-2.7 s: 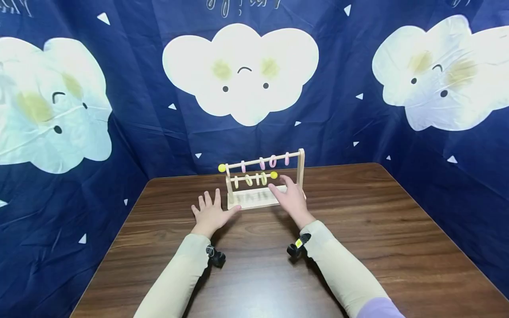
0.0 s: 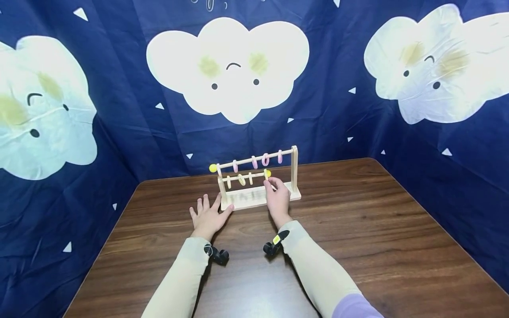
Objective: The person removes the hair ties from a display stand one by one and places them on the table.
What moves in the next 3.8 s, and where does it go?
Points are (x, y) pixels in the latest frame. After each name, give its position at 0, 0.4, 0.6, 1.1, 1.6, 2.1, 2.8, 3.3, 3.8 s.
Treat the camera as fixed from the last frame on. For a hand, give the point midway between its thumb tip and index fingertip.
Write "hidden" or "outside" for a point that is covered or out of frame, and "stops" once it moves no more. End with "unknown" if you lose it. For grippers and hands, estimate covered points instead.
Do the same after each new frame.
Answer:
pale yellow hair tie: (266, 174) (268, 174) (271, 174) (272, 176) (269, 181) (261, 189) (246, 205) (239, 214) (235, 221)
right hand: (259, 181) (261, 180) (262, 180) (264, 181) (262, 186) (254, 196) (240, 211) (233, 221) (230, 225)

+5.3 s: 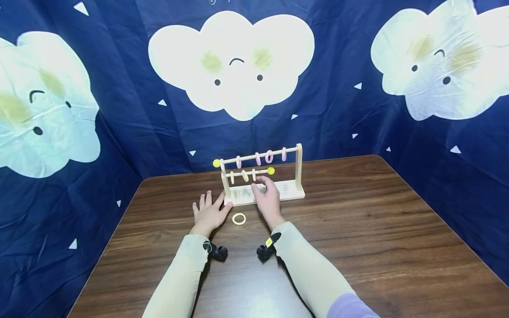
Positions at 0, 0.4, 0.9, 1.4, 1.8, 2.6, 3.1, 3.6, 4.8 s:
pale yellow hair tie: (254, 176) (253, 175) (256, 174) (260, 173) (264, 172) (271, 173) (276, 170) (278, 171) (273, 186)
right hand: (247, 182) (247, 181) (249, 180) (255, 179) (259, 179) (266, 178) (269, 175) (272, 175) (267, 191)

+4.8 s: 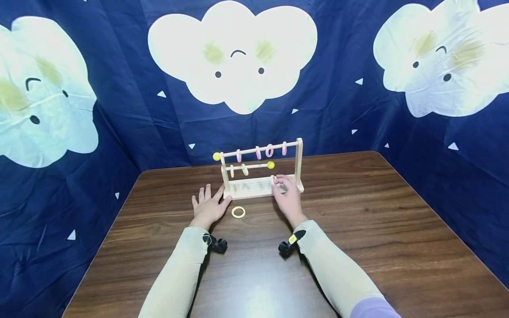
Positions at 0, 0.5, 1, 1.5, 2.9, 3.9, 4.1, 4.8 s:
pale yellow hair tie: (273, 180) (264, 190) (258, 202) (258, 206) stops
pale yellow hair tie: (244, 170) (244, 170) (244, 170) (244, 170) (244, 170) (245, 170) (247, 168) (257, 167)
right hand: (266, 185) (258, 196) (253, 208) (252, 212) (248, 183) (239, 173) (241, 172) (252, 171)

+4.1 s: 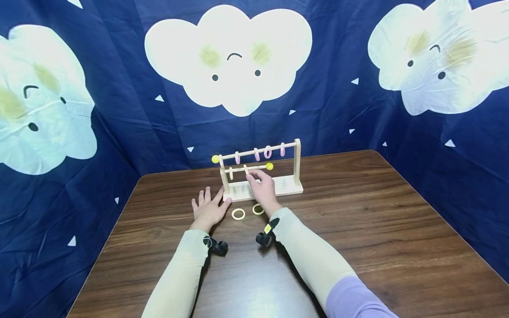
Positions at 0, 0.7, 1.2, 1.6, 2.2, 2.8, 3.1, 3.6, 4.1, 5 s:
pale yellow hair tie: (246, 170) (256, 169) (261, 169) (268, 169) (272, 168) (274, 164) (276, 167) (278, 177) (281, 188) (277, 203)
right hand: (240, 173) (251, 172) (257, 173) (264, 173) (268, 170) (269, 167) (271, 170) (272, 180) (274, 190) (272, 209)

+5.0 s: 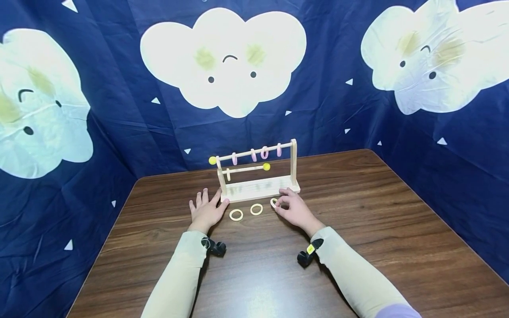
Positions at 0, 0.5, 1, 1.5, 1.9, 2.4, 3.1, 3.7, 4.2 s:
pale yellow hair tie: (228, 175) (228, 175) (228, 175) (228, 175) (228, 175) (228, 175) (230, 173) (242, 170) (250, 170)
right hand: (270, 209) (269, 213) (268, 212) (253, 190) (237, 182) (227, 179) (223, 177) (235, 174) (243, 175)

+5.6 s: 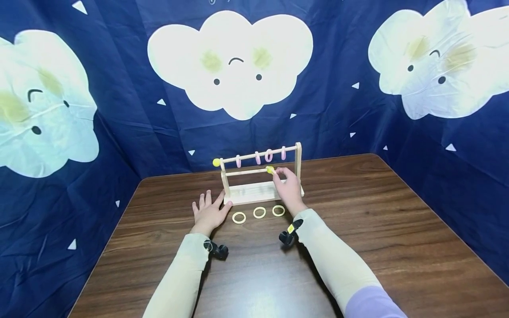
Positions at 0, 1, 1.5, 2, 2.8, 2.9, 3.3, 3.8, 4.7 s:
pale yellow hair tie: (273, 171) (279, 177) (287, 200) (292, 206) stops
right hand: (268, 173) (273, 182) (281, 206) (287, 212) (292, 196) (294, 191) (292, 180) (291, 185) (291, 186)

